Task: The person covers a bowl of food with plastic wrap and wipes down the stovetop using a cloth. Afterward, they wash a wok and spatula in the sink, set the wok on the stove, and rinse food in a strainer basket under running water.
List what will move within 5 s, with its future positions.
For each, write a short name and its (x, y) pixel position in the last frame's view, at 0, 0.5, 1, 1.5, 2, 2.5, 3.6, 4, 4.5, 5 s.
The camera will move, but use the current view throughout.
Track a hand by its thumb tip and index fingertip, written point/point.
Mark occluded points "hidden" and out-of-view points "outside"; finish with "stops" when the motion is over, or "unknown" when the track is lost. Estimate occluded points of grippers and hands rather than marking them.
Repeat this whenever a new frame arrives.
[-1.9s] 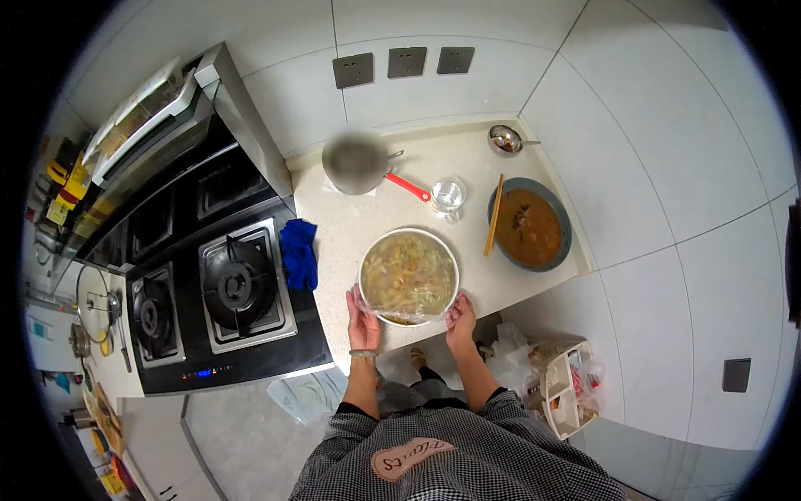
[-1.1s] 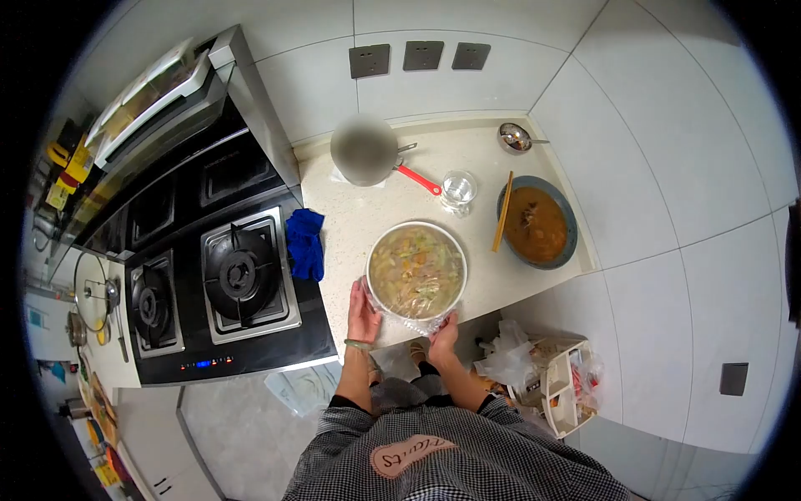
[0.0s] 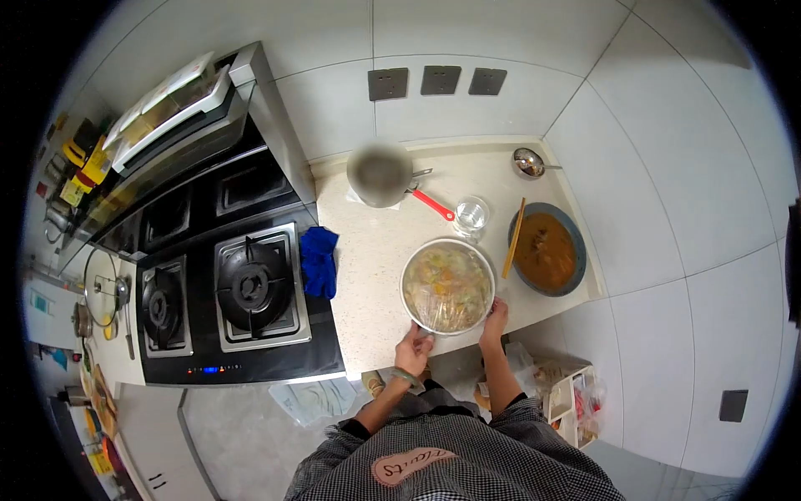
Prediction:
blue cloth: (318, 261) (317, 250) (390, 295) (396, 353) (344, 346) (245, 381) (146, 378) (262, 360) (297, 232) (282, 239)
left hand: (429, 338)/(416, 322) (339, 266)/(314, 249) (401, 316)/(399, 293) (391, 365)/(386, 348) (272, 411)/(284, 401) (278, 466)/(289, 457) (196, 465)/(205, 461) (186, 430)/(199, 430) (192, 411)/(205, 415) (199, 412)/(214, 417)
right hand: (501, 301)/(491, 296) (512, 327)/(506, 322) (505, 355)/(497, 352) (454, 360)/(446, 357) (351, 362)/(339, 350) (260, 388)/(236, 391) (152, 388)/(140, 379) (265, 378)/(252, 357) (291, 241)/(287, 227) (286, 238)/(271, 235)

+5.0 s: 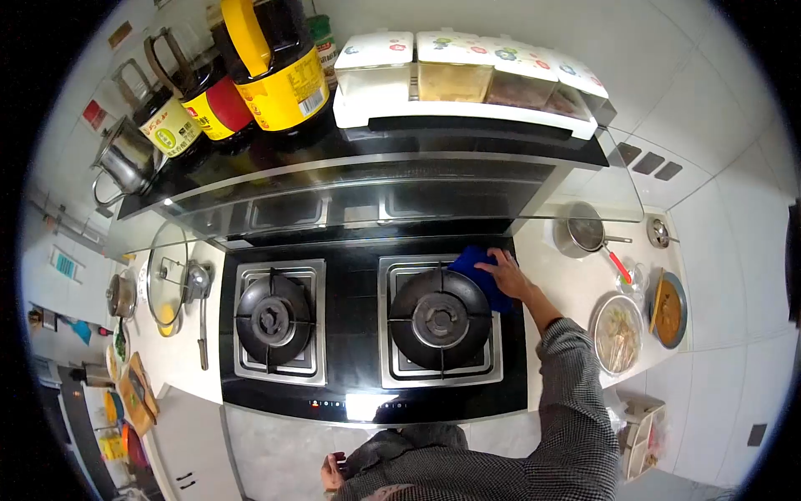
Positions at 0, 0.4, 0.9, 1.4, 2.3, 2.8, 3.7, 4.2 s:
blue cloth: (481, 272) (504, 278) (421, 254) (384, 255) (337, 271) (322, 409) (373, 368) (347, 268)
left hand: (329, 453)/(341, 455) (342, 456)/(346, 454) (339, 459)/(344, 457) (328, 453)/(338, 457) (322, 467)/(314, 461) (333, 436)/(318, 411) (373, 395)/(384, 381) (363, 287)/(358, 274)
right hand: (497, 274)/(479, 268) (523, 271)/(520, 267) (383, 265)/(384, 264) (361, 267)/(365, 259) (334, 279)/(323, 263) (339, 415)/(323, 403) (449, 424)/(442, 417) (458, 422)/(450, 416)

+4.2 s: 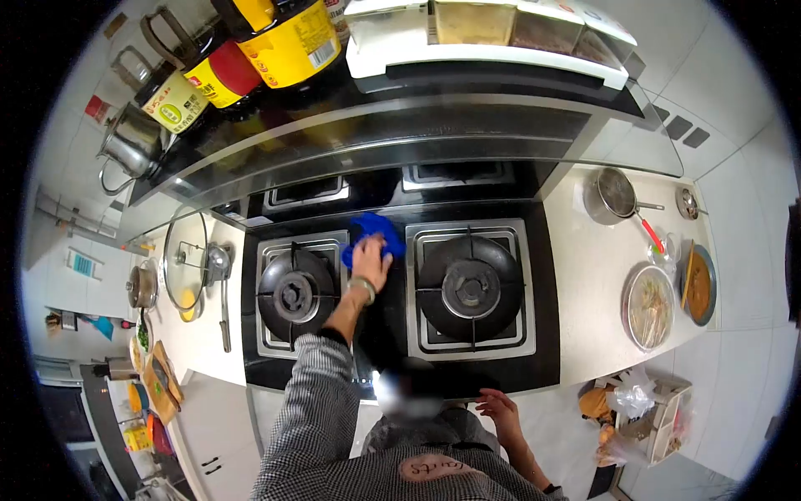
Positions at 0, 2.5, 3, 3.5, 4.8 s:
blue cloth: (372, 237) (420, 206) (456, 202) (498, 199) (456, 188)
left hand: (388, 256)/(383, 243) (411, 209)/(433, 208) (440, 201)/(464, 211) (487, 197)/(507, 204) (440, 178)/(467, 181)
right hand: (490, 398)/(482, 392) (456, 415)/(447, 410) (470, 418)/(461, 411) (484, 415)/(477, 407) (489, 430)/(483, 423)

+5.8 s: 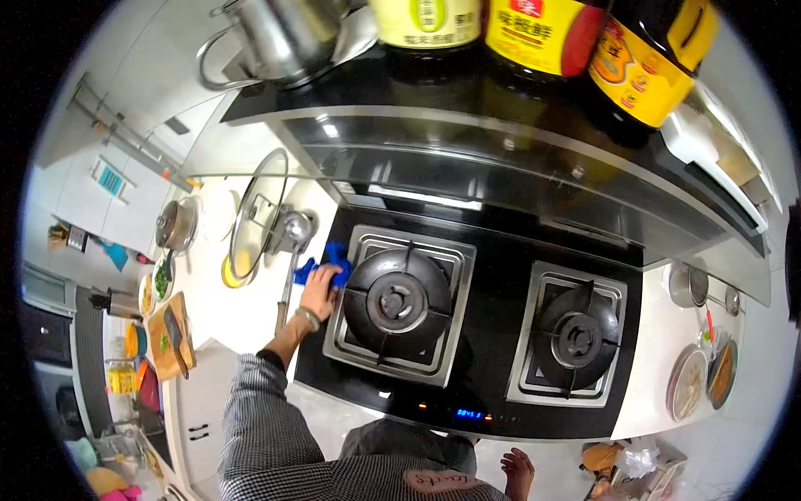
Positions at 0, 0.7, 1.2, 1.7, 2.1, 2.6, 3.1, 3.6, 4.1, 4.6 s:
blue cloth: (325, 266) (432, 365) (471, 226) (418, 213) (358, 171) (499, 266) (529, 422) (637, 387) (489, 440) (306, 440)
left hand: (333, 289)/(339, 271) (409, 412)/(409, 382) (367, 438)/(372, 427) (346, 426)/(352, 419) (331, 415)/(340, 409) (372, 413)/(380, 408) (469, 444)/(476, 434) (498, 445)/(499, 414) (420, 471)/(423, 456) outside
right hand: (518, 454)/(512, 448) (432, 373)/(440, 347) (456, 239)/(434, 232) (410, 226)/(389, 220) (346, 201)/(320, 191) (502, 299)/(484, 292) (563, 438)/(551, 443) (628, 426)/(625, 418) (492, 471)/(481, 452) (269, 453)/(261, 445)

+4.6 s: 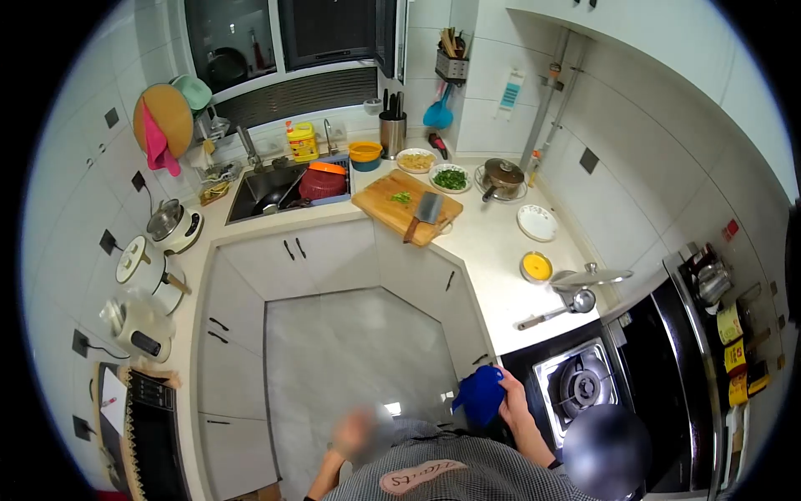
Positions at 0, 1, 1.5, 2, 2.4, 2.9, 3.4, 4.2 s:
blue cloth: (479, 393) (484, 249) stops
black wok with wooden handle: (273, 198) (273, 198) (269, 190) (260, 187) (261, 188) (251, 175) stops
metal spatula: (283, 197) (283, 197) (283, 197) (281, 196) (278, 200) (269, 196) stops
left hand: (366, 422)/(368, 412) (311, 230)/(315, 235) (307, 205)/(310, 208) (238, 219)/(238, 228) (222, 216)/(218, 219) (262, 169)/(264, 166) (259, 166)/(261, 164) (214, 178)/(211, 179)
right hand: (499, 378)/(493, 367) (401, 196)/(400, 195) (311, 187)/(310, 190) (298, 188)/(298, 179) (292, 189)/(295, 189) (265, 193)/(268, 197) (259, 192)/(263, 195) (266, 193)/(265, 199)

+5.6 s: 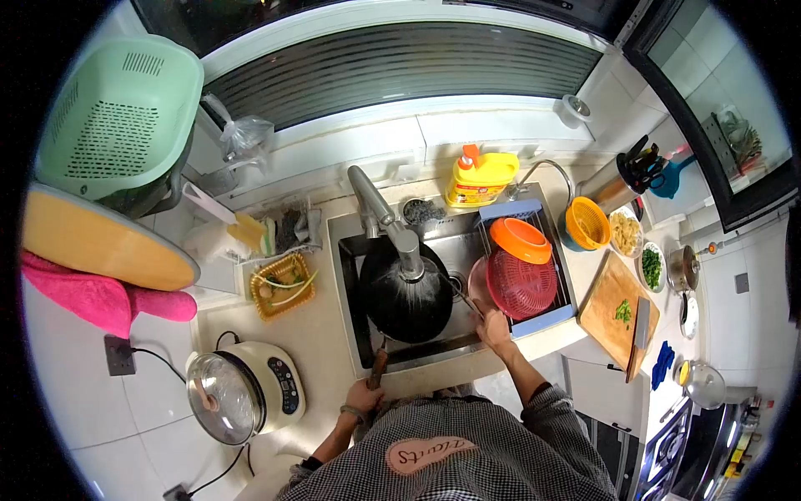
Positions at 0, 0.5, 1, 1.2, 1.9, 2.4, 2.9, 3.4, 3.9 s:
black wok with wooden handle: (405, 292) (403, 288) (406, 288) (406, 288) (404, 289) (387, 295) (378, 298) (402, 297) (401, 288)
metal spatula: (457, 289) (432, 337) (438, 279) (413, 285) (414, 282) (456, 338) (464, 325) (451, 313) (436, 312)
left hand: (383, 392)/(377, 393) (381, 390)/(371, 386) (385, 385)/(380, 392) (383, 385)/(378, 392) (388, 379)/(379, 389) (385, 392)/(383, 398) (386, 407)/(374, 403) (380, 390)/(378, 400) (271, 261)/(268, 264)
right hand: (475, 315)/(478, 303) (466, 358)/(466, 363) (449, 300)/(456, 299) (431, 308)/(433, 300) (437, 301)/(440, 292) (491, 364)/(482, 349) (507, 364)/(505, 345) (492, 362)/(500, 350) (472, 356)/(476, 353)

